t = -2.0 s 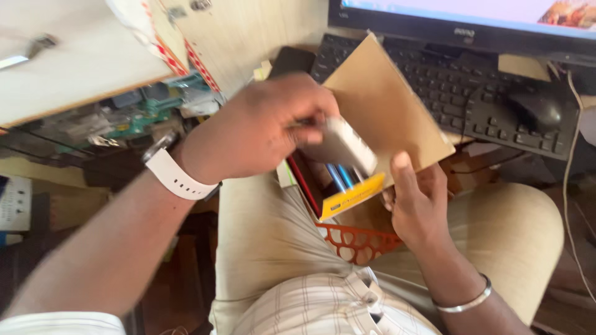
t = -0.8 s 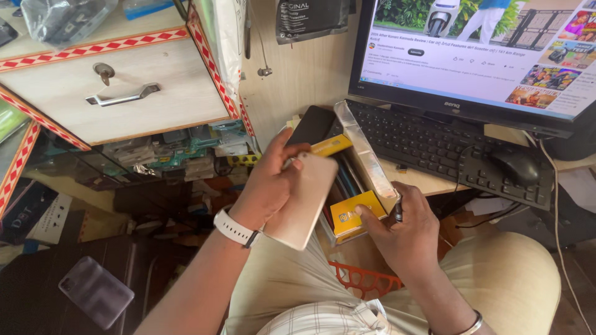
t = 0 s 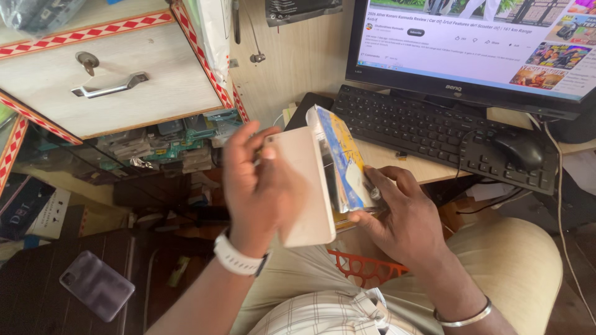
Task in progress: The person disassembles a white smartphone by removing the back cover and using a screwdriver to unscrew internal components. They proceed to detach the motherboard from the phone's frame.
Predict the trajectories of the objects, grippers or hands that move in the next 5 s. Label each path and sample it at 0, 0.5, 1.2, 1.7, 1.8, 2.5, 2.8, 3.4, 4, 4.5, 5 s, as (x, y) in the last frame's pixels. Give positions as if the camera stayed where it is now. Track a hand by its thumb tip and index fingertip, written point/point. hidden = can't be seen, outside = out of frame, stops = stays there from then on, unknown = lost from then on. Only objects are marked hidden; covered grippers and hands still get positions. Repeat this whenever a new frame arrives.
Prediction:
white smartphone: (303, 188) (320, 180) (355, 160) (399, 159) (411, 154) (469, 167) (432, 172) (391, 175) (363, 167) (348, 149) (350, 149)
gold phone back cover: (303, 188) (320, 180) (355, 160) (399, 159) (411, 154) hidden hidden hidden (366, 168) hidden hidden
yellow and blue cardboard box: (343, 172) (352, 166) (336, 196) (342, 182) (345, 182) (173, 273) (86, 319) hidden hidden hidden hidden
small silver screwdriver: (373, 191) (390, 196) (388, 178) (416, 189) (426, 188) (436, 227) (408, 234) (378, 230) (389, 178) (385, 197) (376, 194)
left hand: (271, 152)/(257, 126) (293, 144)/(276, 114) (313, 162)/(293, 137) (359, 184)/(312, 136) (372, 188)/(320, 129) unknown
right hand: (347, 216)/(371, 168) (359, 209)/(363, 175) (374, 158)/(366, 167) (413, 166)/(405, 169) (425, 161)/(417, 166) (461, 175)/(419, 157) (429, 181)/(388, 165) (387, 181)/(355, 172) (372, 169)/(369, 182) (371, 187)/(367, 174) (373, 197)/(367, 177)

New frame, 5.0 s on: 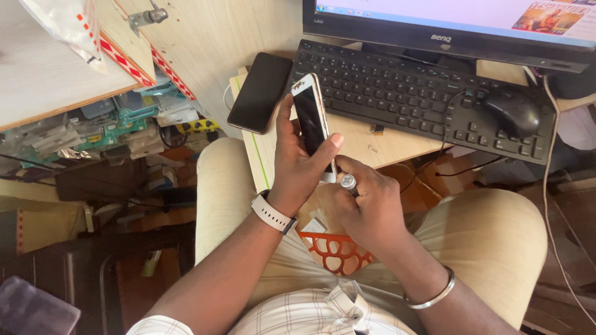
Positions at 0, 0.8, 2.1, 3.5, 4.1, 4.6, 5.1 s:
white smartphone: (314, 128) (322, 127) (327, 133) (304, 137) (309, 138) (350, 143) (359, 149)
gold phone back cover: hidden hidden hidden (329, 132) (318, 136) (358, 149) (362, 142)
small silver screwdriver: (348, 183) (364, 173) (368, 159) (361, 152) (355, 161) (378, 153) (373, 171)
left hand: (336, 138)/(295, 96) (342, 147)/(297, 90) (342, 147)/(304, 93) (305, 126)/(314, 99) (297, 127)/(326, 114) (323, 159)/(334, 126) (329, 156)/(351, 131)
right hand: (345, 188)/(336, 164) (352, 171)/(343, 163) (353, 154)/(343, 149) (356, 155)/(358, 126) (315, 174)/(336, 148) (344, 154)/(349, 136) (344, 157)/(352, 136)

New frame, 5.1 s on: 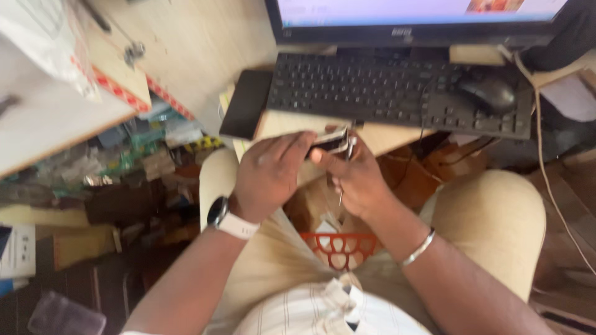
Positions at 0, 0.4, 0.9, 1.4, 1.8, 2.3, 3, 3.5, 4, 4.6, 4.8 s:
white smartphone: (328, 143) (321, 148) (293, 149) (281, 173) (292, 112) (284, 122) (290, 134) (307, 146) (309, 148) (288, 142) (278, 135)
gold phone back cover: (330, 137) (322, 141) (297, 151) (281, 172) hidden hidden hidden hidden hidden hidden hidden
small silver screwdriver: (347, 163) (341, 166) (351, 146) (336, 152) (338, 151) (333, 153) (318, 176) hidden hidden (320, 159) (332, 151)
left hand: (297, 153)/(313, 128) (290, 158)/(306, 136) (282, 133)/(294, 121) (277, 132)/(301, 132) (284, 136)/(282, 119) (296, 146)/(295, 120) (277, 126)/(285, 128) (292, 131)/(296, 127) (292, 132)/(294, 129) (272, 130)/(275, 126) (267, 129)/(267, 127)
right hand: (316, 153)/(326, 132) (316, 156)/(322, 137) (327, 142)/(327, 150) (325, 155)/(321, 134) (312, 153)/(318, 145) (301, 170)/(307, 151) (317, 139)/(302, 171) (335, 114)/(302, 119) (336, 120)/(304, 123) (328, 118)/(302, 142) (317, 155)/(304, 154)

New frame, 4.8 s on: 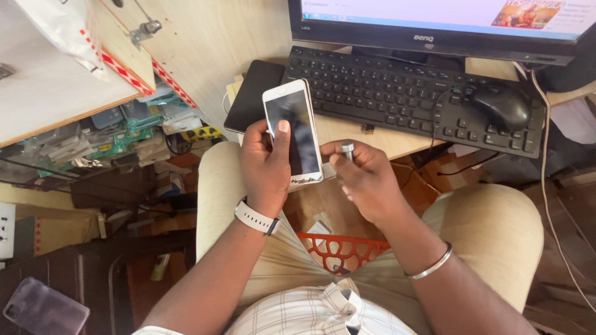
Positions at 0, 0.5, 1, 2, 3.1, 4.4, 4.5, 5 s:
white smartphone: (293, 133) (291, 132) (296, 135) (296, 135) (300, 130) (367, 114) (366, 116) (359, 118)
gold phone back cover: hidden hidden hidden hidden hidden (282, 146) (283, 147) (287, 157)
small silver screwdriver: (348, 154) (342, 159) (335, 159) (351, 149) (330, 163) (397, 145) (396, 145) (393, 146)
left hand: (283, 126)/(282, 124) (280, 127)/(276, 124) (291, 129)/(278, 124) (287, 127)/(278, 125) (277, 131)/(286, 120) (277, 146)/(267, 124) (281, 147)/(272, 129) (283, 165)/(267, 143)
right hand: (333, 157)/(319, 154) (328, 163)/(317, 165) (333, 164)/(340, 160) (329, 162)/(326, 154) (288, 184)/(315, 151) (392, 128)/(385, 130) (391, 129)/(382, 129) (385, 131)/(375, 129)

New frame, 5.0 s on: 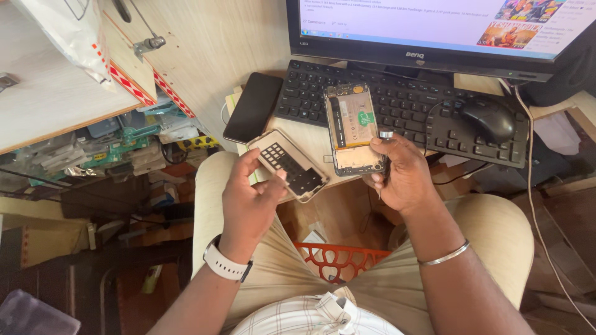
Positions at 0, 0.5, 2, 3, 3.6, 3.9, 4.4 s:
white smartphone: (354, 129) (317, 152) (264, 158) (257, 170) (255, 171) (257, 172) (270, 173)
gold phone back cover: (288, 165) (315, 152) stops
small silver screwdriver: (386, 156) (355, 173) (355, 155) (349, 171) (352, 172) (358, 175) (344, 173)
small SIM tray: (328, 159) hidden hidden hidden (337, 168) (333, 165) (326, 159)
left hand: (282, 174)/(266, 152) (304, 152)/(319, 147) (249, 145)/(271, 129) (250, 153)/(268, 148) (232, 146)/(264, 144) (233, 146)/(266, 143) (254, 148)/(283, 148)
right hand: (378, 142)/(369, 140) (344, 167)/(334, 173) (353, 155)/(349, 143) (341, 187)/(347, 162) (347, 185)/(356, 171) (349, 175)/(354, 173) (337, 176)/(338, 161)

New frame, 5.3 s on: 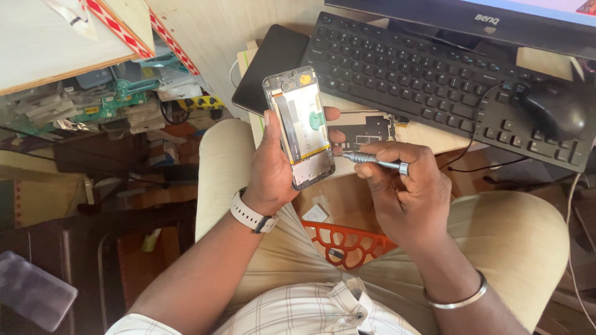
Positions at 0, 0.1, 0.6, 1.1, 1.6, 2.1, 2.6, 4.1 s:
white smartphone: (299, 128) (300, 127) (300, 128) (300, 100) (312, 100) (308, 101) (309, 101) (318, 103)
small silver screwdriver: (374, 161) (375, 161) (360, 157) (384, 123) (373, 119) (377, 120) (406, 123) (367, 138)
left hand: (264, 113)/(316, 96) (264, 113)/(316, 97) (269, 113)/(317, 100) (264, 81)/(321, 72) (280, 91)/(328, 75) (275, 89)/(328, 77) (274, 88)/(330, 77) (290, 88)/(337, 82)
right hand: (362, 164)/(386, 156) (363, 163)/(387, 156) (358, 164)/(363, 148) (372, 118)/(385, 105) (365, 129)/(379, 103) (375, 128)/(383, 99) (399, 130)/(407, 112) (372, 152)/(371, 123)

